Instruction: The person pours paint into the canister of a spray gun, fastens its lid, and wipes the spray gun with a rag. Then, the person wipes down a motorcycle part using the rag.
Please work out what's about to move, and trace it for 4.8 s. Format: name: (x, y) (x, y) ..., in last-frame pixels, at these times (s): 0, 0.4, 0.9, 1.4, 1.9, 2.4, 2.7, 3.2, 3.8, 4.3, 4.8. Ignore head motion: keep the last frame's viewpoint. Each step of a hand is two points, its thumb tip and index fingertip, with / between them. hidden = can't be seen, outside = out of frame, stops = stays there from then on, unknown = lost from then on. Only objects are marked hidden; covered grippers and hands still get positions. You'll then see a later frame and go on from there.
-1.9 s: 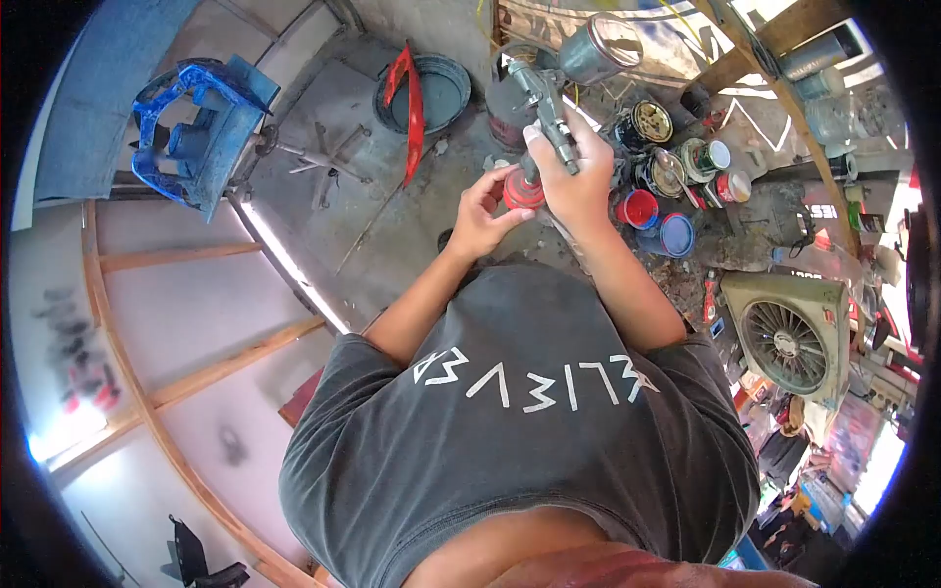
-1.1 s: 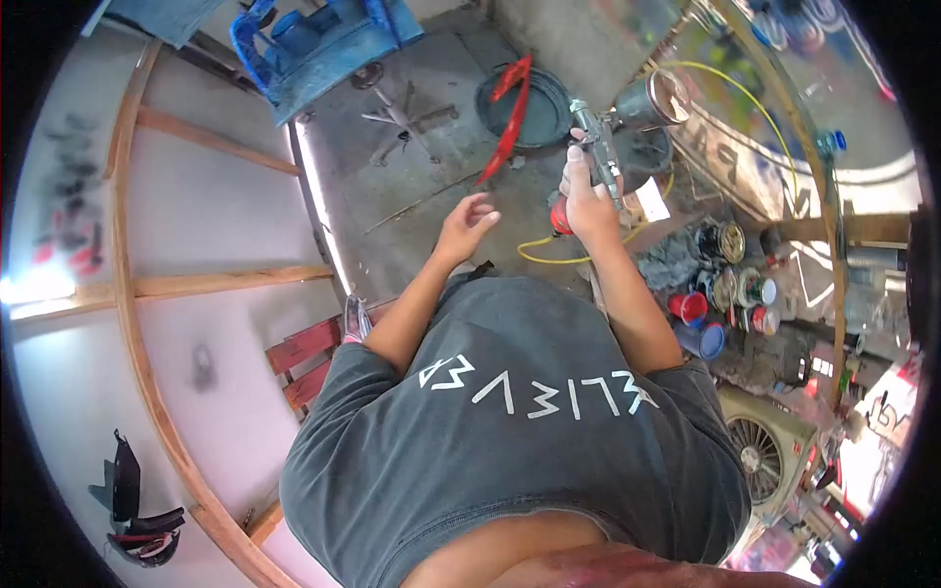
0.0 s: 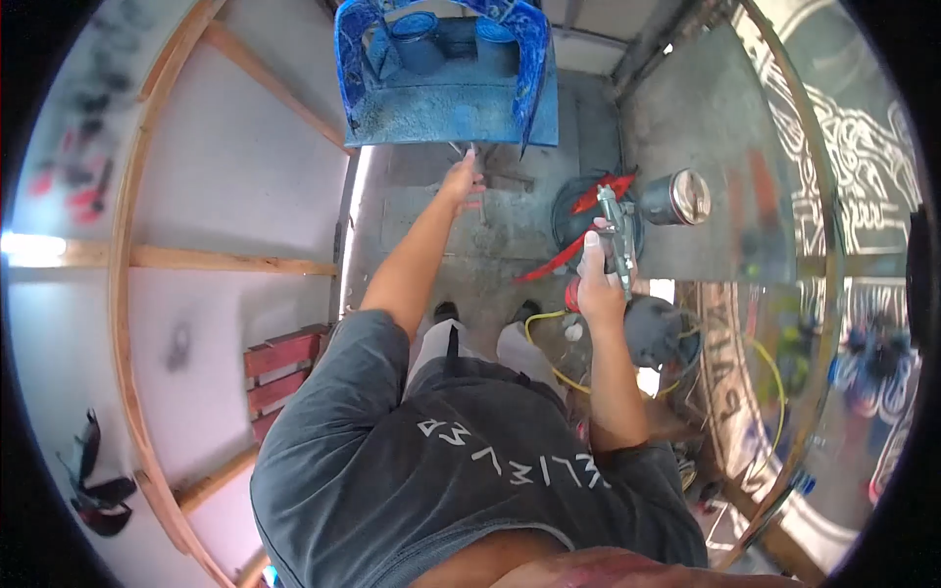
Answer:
metal spray gun with canister: (619, 229) (640, 164) (604, 151) (542, 142) (529, 146) (531, 140) (535, 131) (546, 142) (554, 146) (549, 148) (543, 139)
blue motorcycle fairing: (444, 22) (452, 17) (488, 60) (478, 74) (485, 61) stops
left hand: (471, 150)/(472, 162) (471, 127)/(470, 136) (430, 132)/(433, 143) (427, 129)/(428, 142) (431, 128)/(431, 141) (433, 128)/(435, 142) (438, 130)/(440, 143) (448, 155)/(444, 159) (488, 270)/(501, 251) (483, 284)/(489, 241) (399, 296)/(388, 279)
right hand: (592, 238)/(593, 225) (617, 171)/(613, 163) (579, 161)/(576, 156) (519, 146)/(521, 146) (509, 148)/(512, 148) (509, 140)/(512, 142) (513, 133)/(518, 136) (520, 145)/(519, 151) (470, 182)/(481, 172) (479, 190)/(516, 149) (491, 180)/(520, 151)

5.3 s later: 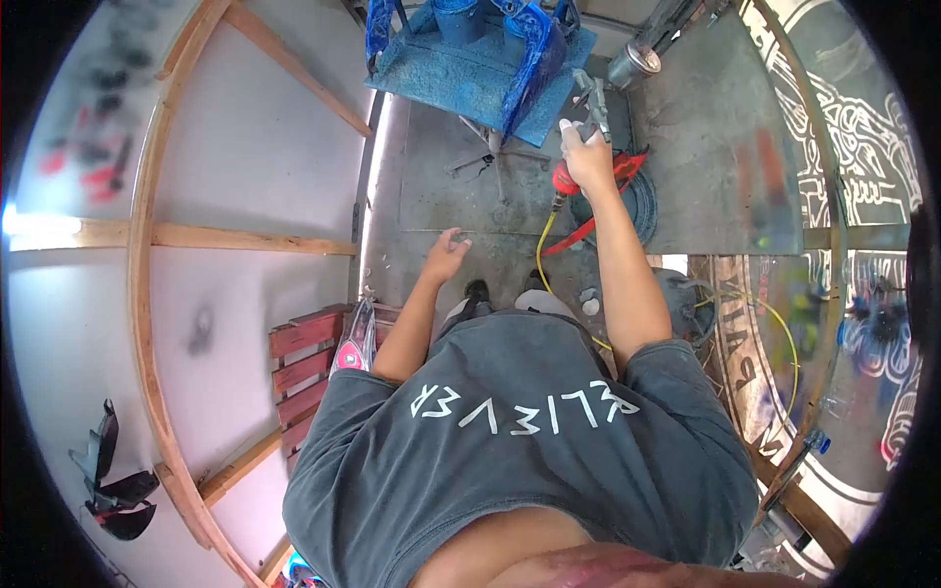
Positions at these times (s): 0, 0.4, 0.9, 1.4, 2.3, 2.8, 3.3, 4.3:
metal spray gun with canister: (597, 100) (592, 94) (587, 100) (586, 108) (574, 124) (560, 159) (597, 134) (607, 133)
left hand: (468, 244)/(457, 232) (464, 254)/(452, 243) (466, 253)/(456, 243) (462, 256)/(453, 246) (432, 258)/(429, 249) (427, 258)/(423, 250) (444, 247)/(437, 240) (447, 137)/(443, 141)
right hand: (561, 126)/(566, 122) (565, 108)/(578, 94) (566, 118)/(574, 107) (566, 127)/(571, 116) (546, 145)/(553, 132) (536, 183)/(541, 172) (575, 161)/(579, 148) (578, 155)/(583, 142)

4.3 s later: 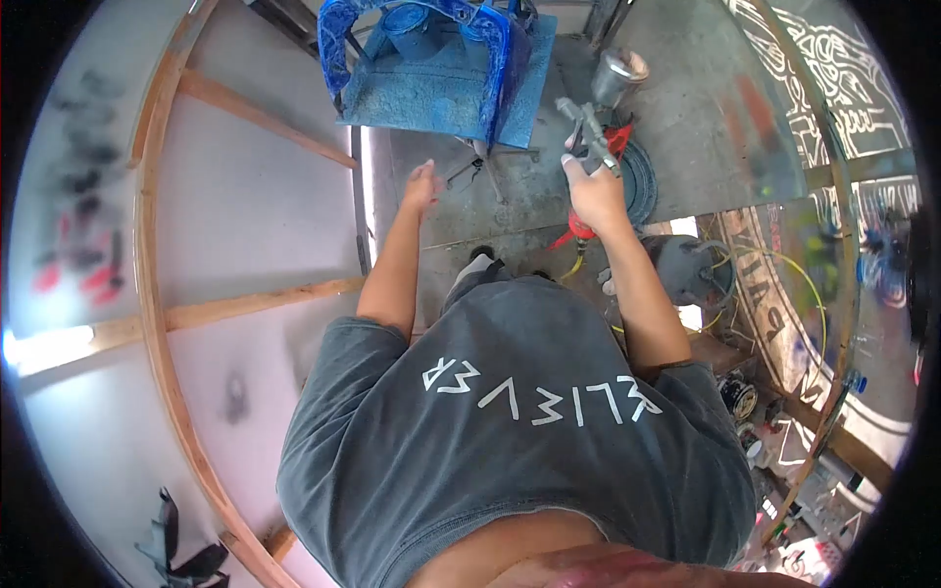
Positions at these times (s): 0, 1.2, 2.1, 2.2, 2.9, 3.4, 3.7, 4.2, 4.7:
metal spray gun with canister: (593, 128) (502, 165) (541, 127) (551, 137) (572, 120) (537, 129) (551, 141) (572, 140) (591, 132)
blue motorcycle fairing: (497, 37) (459, 74) (428, 73) (429, 70) (440, 69) (450, 80) (466, 82) (497, 74) (516, 64)
blue swivel painting stand: (438, 88) (424, 89) (454, 110) (458, 107) (465, 104) (442, 103) (434, 101) (450, 98) (456, 95)
left hand: (431, 160)/(428, 164) (388, 147)/(395, 152) (393, 153)/(399, 157) (394, 153)/(399, 157) (413, 158)/(401, 168) (438, 170)/(441, 174) (446, 164)/(437, 162) (478, 152)/(463, 149) (497, 145)/(484, 145)
right hand: (568, 158)/(570, 142) (488, 192)/(490, 182) (518, 157)/(521, 142) (531, 165)/(534, 151) (549, 146)/(549, 128) (526, 162)/(524, 150) (541, 170)/(538, 158) (562, 175)/(559, 159) (580, 164)/(578, 149)

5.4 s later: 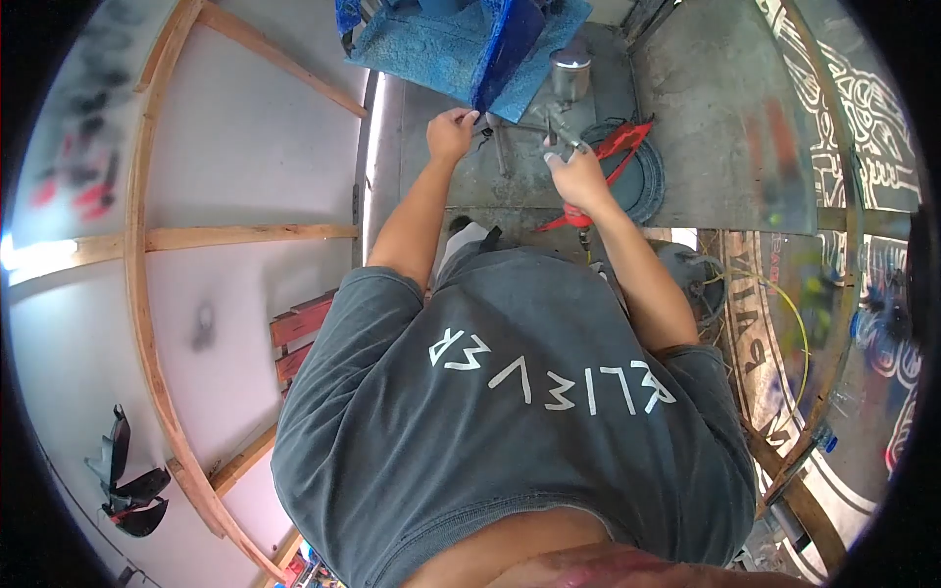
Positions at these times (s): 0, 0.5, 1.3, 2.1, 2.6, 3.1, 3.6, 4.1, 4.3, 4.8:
metal spray gun with canister: (560, 123) (538, 120) (526, 120) (494, 129) (472, 136) (478, 132) (490, 123) (530, 110) (520, 129) (554, 162)
blue motorcycle fairing: (507, 35) (480, 13) stops
blue swivel painting stand: (456, 50) (469, 37) stops
left hand: (476, 113)/(469, 114) (444, 124)/(440, 118) (426, 156)/(430, 149) (395, 151)/(410, 147) (355, 174)/(368, 174) (360, 153)/(372, 155) (375, 164)/(387, 165) (388, 171)/(398, 173) (401, 179)/(409, 179) (437, 206)/(442, 205)
right hand: (550, 155)/(551, 141) (520, 146)/(523, 130) (504, 146)/(508, 134) (486, 162)/(486, 149) (469, 166)/(469, 152) (467, 159)/(469, 148) (470, 156)/(474, 142) (505, 138)/(509, 127) (499, 157)/(500, 138) (523, 180)/(525, 166)

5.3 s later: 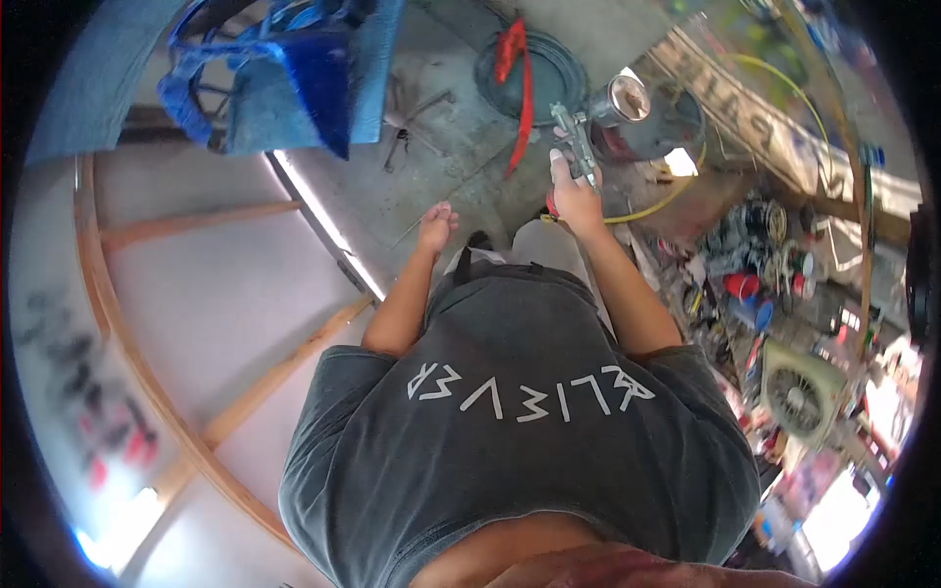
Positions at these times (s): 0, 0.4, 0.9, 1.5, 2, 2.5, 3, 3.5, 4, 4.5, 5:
metal spray gun with canister: (579, 138) (678, 164) (699, 170) (695, 157) (688, 152) (678, 154) (670, 146) stops
grey-blue rag: (723, 250) (723, 250) (723, 250) (723, 250) (723, 250) (723, 250) (723, 250) (723, 250) (724, 250) (748, 245) (624, 127)
left hand: (447, 205)/(450, 204) (531, 170)/(529, 170) (617, 171)/(611, 168) (628, 149)/(629, 143) (627, 149)/(629, 142) (621, 145)/(623, 139) (625, 149)/(624, 144) (648, 181)/(645, 176) (694, 236)/(691, 228) (677, 256)/(675, 245) (555, 222)/(546, 207)
right hand: (556, 157)/(558, 138) (668, 164)/(671, 160) (696, 165)/(694, 168) (687, 151)/(690, 155) (679, 150)/(688, 149) (671, 151)/(681, 150) (659, 169)/(671, 170) (713, 233)/(718, 234) (728, 269)/(737, 268) (764, 285)/(773, 278) (678, 160)/(682, 146)

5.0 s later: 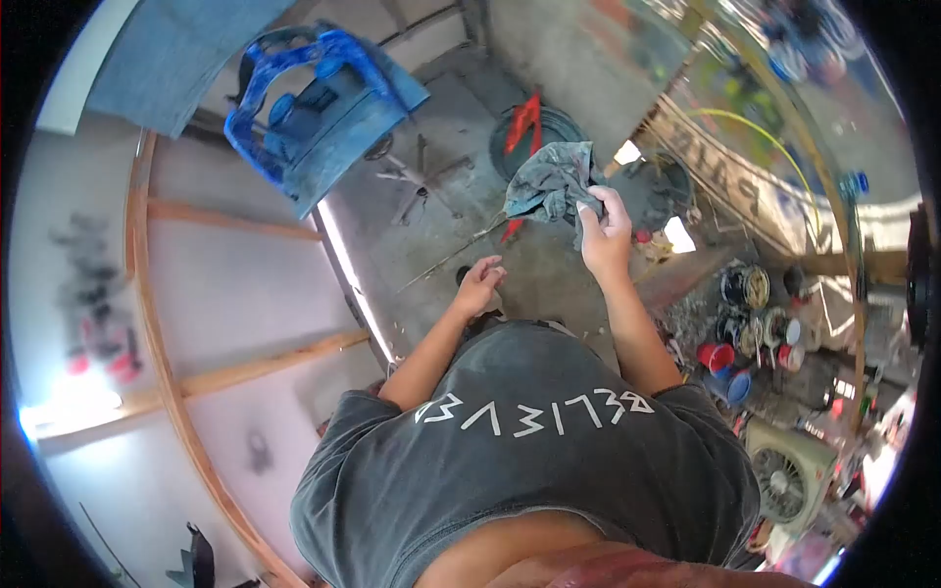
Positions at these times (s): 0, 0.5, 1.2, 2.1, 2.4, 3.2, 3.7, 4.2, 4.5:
blue motorcycle fairing: (287, 73) (287, 73) (301, 89) (311, 96) (313, 96) (309, 102) (306, 109) (312, 113) (313, 119)
grey-blue rag: (553, 184) (461, 136) (393, 73) (393, 137) (402, 128) (375, 109) (358, 95) (383, 136) (372, 139)
left hand: (500, 269)/(499, 258) (370, 181)/(373, 174) (352, 60)/(365, 65) (350, 88)/(363, 86) (349, 89)/(364, 87) (349, 89)/(361, 89) (345, 104)/(357, 101) (336, 108)/(349, 104) (332, 121)/(345, 118)
right hand: (583, 206)/(588, 193) (475, 134)/(478, 123) (393, 66)/(391, 57) (378, 102)/(380, 99) (384, 79)/(384, 79) (366, 67)/(366, 64) (350, 61)/(348, 58) (372, 90)/(374, 88) (367, 90)/(368, 90)

